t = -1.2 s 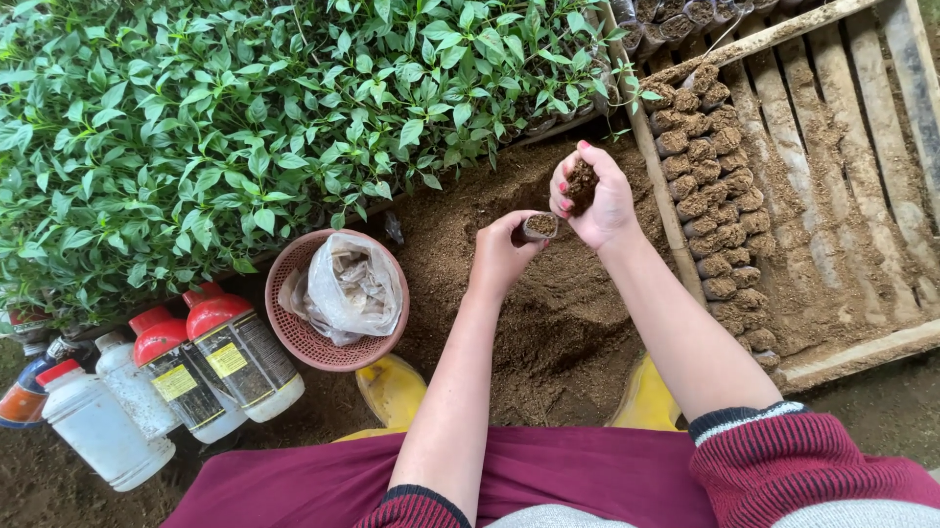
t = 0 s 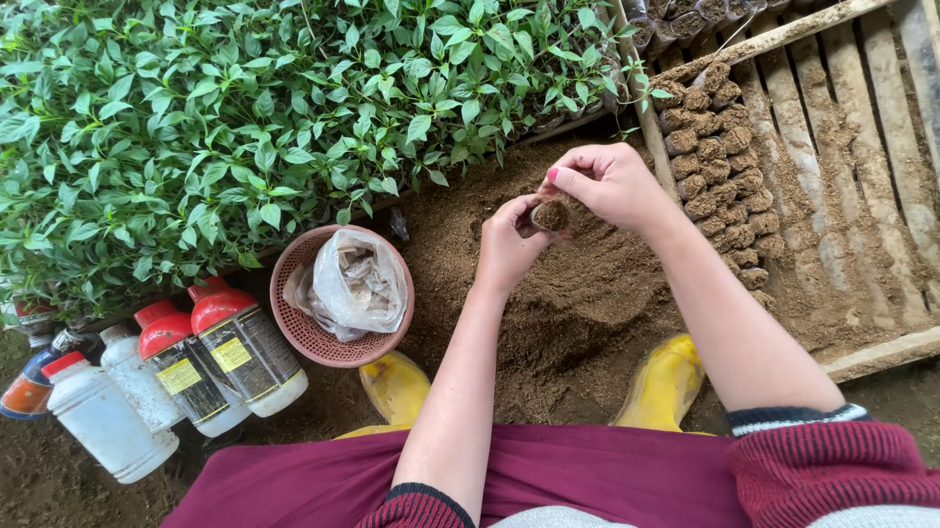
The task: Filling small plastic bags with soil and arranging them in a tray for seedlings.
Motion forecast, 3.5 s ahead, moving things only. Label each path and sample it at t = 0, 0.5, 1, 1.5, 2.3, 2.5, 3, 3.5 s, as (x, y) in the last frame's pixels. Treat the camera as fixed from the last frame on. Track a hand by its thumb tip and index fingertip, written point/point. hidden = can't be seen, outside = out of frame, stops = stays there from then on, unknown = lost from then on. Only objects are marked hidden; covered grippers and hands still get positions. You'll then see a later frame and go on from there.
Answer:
small soil-filled plastic bag: (545, 217) (546, 216) (537, 220) (535, 221) (538, 217) (536, 218) (537, 219) (690, 222)
left hand: (559, 235)/(541, 203) (554, 234)/(549, 198) (544, 238)/(535, 202) (539, 240)/(532, 201) (542, 235)/(530, 208) (545, 236)/(533, 203) (544, 238)/(531, 199) (576, 220)/(586, 201)
right hand: (553, 175)/(552, 187) (553, 218)/(561, 190) (586, 207)/(591, 202) (545, 263)/(545, 253) (551, 190)/(522, 199) (575, 214)/(523, 172) (581, 227)/(530, 188) (729, 236)/(697, 212)

